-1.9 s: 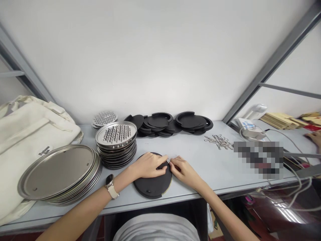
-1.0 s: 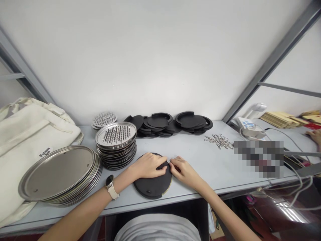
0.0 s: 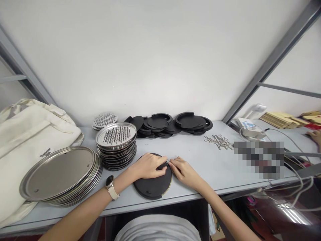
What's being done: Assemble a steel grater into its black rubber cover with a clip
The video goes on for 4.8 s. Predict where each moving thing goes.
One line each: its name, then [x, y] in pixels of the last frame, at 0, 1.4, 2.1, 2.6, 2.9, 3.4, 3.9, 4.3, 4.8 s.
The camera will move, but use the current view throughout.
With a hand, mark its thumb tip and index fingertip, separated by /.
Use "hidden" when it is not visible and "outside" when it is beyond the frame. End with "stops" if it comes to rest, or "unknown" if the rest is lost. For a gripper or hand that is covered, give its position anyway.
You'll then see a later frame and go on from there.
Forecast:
right hand: [171, 163]/[172, 172] [171, 164]/[174, 171] [171, 162]/[172, 167] [170, 162]/[167, 164] [170, 162]/[168, 166] [170, 162]/[168, 163] [170, 162]/[170, 167] stops

